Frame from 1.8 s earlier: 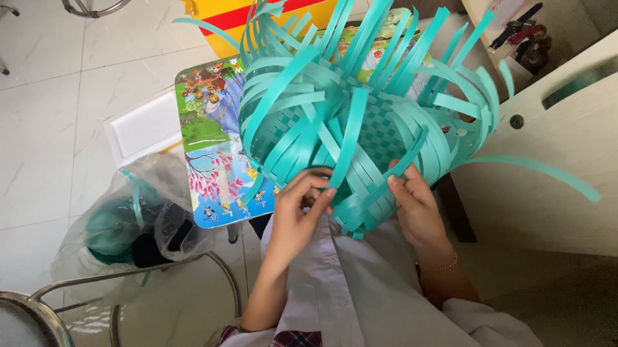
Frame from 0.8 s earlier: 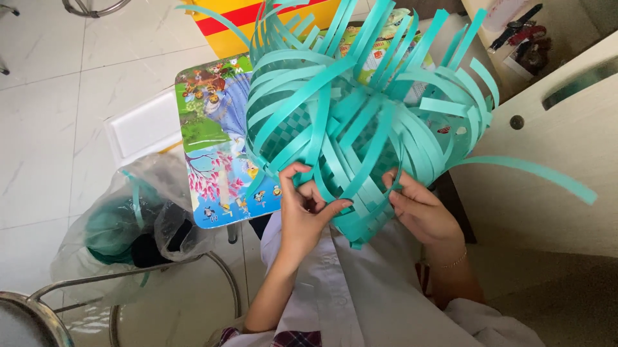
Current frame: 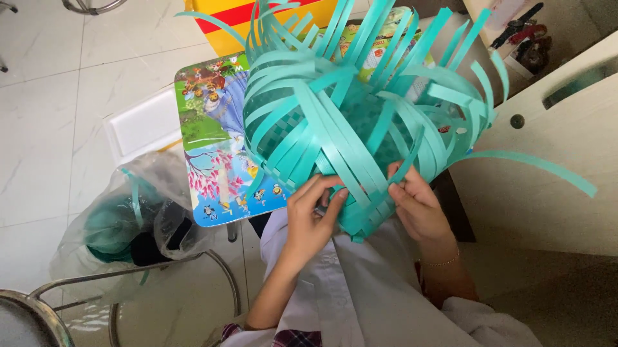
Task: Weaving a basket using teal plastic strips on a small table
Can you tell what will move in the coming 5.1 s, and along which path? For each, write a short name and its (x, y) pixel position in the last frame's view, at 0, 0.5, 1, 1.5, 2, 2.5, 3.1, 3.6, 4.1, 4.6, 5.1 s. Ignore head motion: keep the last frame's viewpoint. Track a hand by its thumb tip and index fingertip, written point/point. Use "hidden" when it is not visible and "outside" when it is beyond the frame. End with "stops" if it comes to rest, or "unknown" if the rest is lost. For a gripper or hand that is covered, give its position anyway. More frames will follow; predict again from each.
left hand: (348, 190)/(348, 182) (345, 194)/(312, 162) (344, 214)/(351, 208) (342, 188)/(332, 191) (341, 189)/(336, 185) (352, 200)/(334, 198) (306, 185)/(297, 196) (318, 187)/(333, 184) (351, 204)/(342, 187) (324, 214)/(310, 216) (328, 204)/(316, 203)
right hand: (394, 182)/(392, 181) (388, 181)/(390, 172) (388, 175)/(386, 152) (377, 188)/(379, 177) (383, 199)/(387, 201) (380, 197)/(380, 195) (403, 180)/(405, 164) (386, 185)/(386, 159) (389, 188)/(391, 170) (386, 187)/(386, 175) (395, 184)/(409, 166)

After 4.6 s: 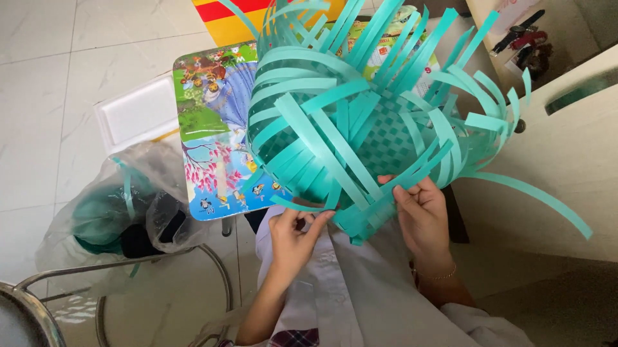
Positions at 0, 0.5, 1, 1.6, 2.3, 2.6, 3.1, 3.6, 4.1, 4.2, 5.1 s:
left hand: (329, 213)/(316, 214) (334, 202)/(322, 201) (345, 197)/(330, 192) (325, 199)/(327, 196) (323, 188)/(327, 173) (342, 205)/(321, 170) (359, 214)/(331, 175) (353, 211)/(322, 171) (352, 206)/(327, 169) (351, 206)/(329, 170) (354, 203)/(333, 166)
right hand: (394, 187)/(394, 176) (402, 185)/(417, 168) (413, 194)/(457, 193) (334, 198)/(346, 197) (348, 183)/(342, 188) (349, 182)/(337, 182) (349, 184)/(336, 183) (378, 228)/(378, 219) (378, 216)/(379, 217) (363, 228)/(370, 214) (369, 216)/(375, 210)

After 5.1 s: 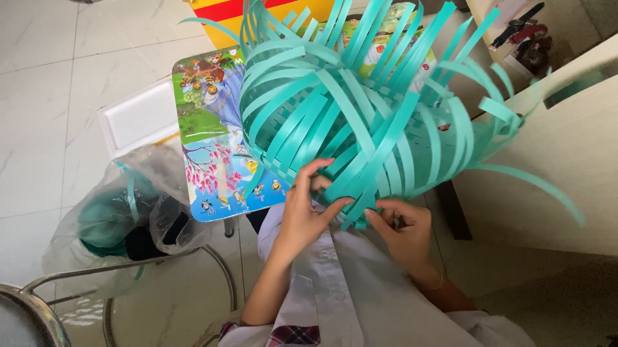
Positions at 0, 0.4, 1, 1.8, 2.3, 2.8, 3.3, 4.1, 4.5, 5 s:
left hand: (351, 200)/(329, 164) (355, 208)/(340, 174) (354, 202)/(337, 163) (355, 205)/(341, 179) (351, 202)/(343, 187) (341, 204)/(338, 200) (350, 200)/(346, 193) (351, 194)/(344, 191) (355, 199)/(350, 181) (345, 188)/(344, 180)
right hand: (367, 213)/(373, 206) (366, 203)/(371, 195) (365, 206)/(375, 223) (361, 200)/(364, 203) (360, 197)/(361, 193) (367, 192)/(372, 197) (355, 204)/(365, 205) (355, 208)/(362, 197) (359, 199)/(361, 194) (362, 201)/(364, 194)

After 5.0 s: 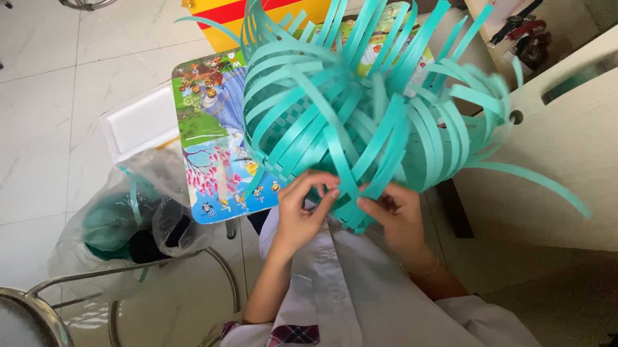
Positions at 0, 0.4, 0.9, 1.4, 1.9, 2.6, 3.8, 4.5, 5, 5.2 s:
left hand: (340, 188)/(338, 181) (345, 187)/(336, 184) (349, 205)/(338, 178) (337, 188)/(335, 195) (322, 201)/(315, 190) (338, 192)/(336, 178) (322, 191)/(325, 184) (299, 173)/(294, 184) stops
right hand: (358, 201)/(360, 194) (351, 199)/(353, 190) (362, 192)/(372, 196) (359, 198)/(362, 193) (375, 193)/(375, 178) (376, 197)/(374, 182) (358, 186)/(399, 192) (369, 189)/(412, 155) (383, 200)/(378, 190) (395, 199)/(391, 190)

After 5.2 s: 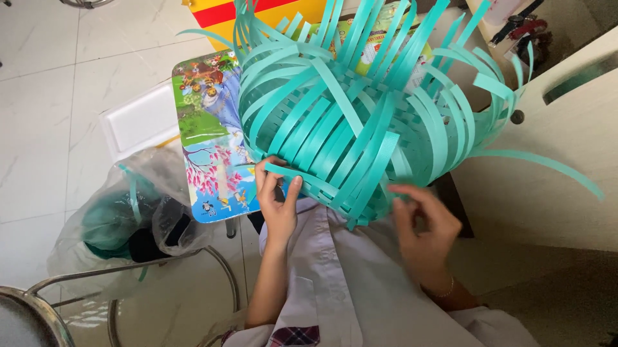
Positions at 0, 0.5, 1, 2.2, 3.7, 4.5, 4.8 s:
right hand: (396, 199)/(392, 189) (387, 198)/(392, 172) (410, 195)/(410, 191) (376, 190)/(377, 187) (367, 197)/(386, 182) (375, 182)/(374, 181) (373, 178)/(373, 166)

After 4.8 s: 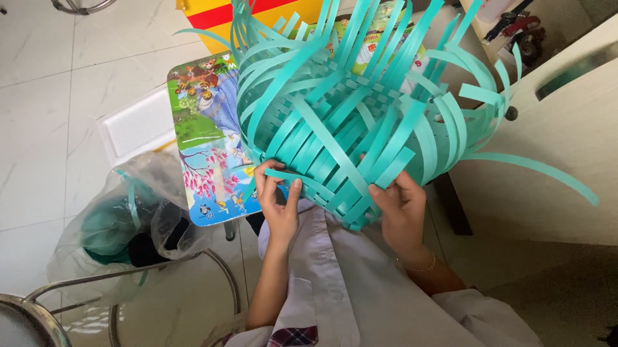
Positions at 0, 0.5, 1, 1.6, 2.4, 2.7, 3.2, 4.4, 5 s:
left hand: (297, 177)/(291, 187) (295, 176)/(286, 187) (292, 176)/(292, 172) (290, 179)/(286, 171) (337, 196)/(336, 188) (345, 200)/(344, 185) (341, 202)/(344, 180) (339, 203)/(328, 188) (335, 197)/(326, 187)
right hand: (365, 178)/(365, 166) (385, 193)/(376, 180) (363, 197)/(373, 192) (362, 197)/(366, 187) (361, 195)/(363, 192) (363, 196)/(364, 191) (359, 189)/(360, 184) (363, 189)/(364, 183) (369, 196)/(367, 189)

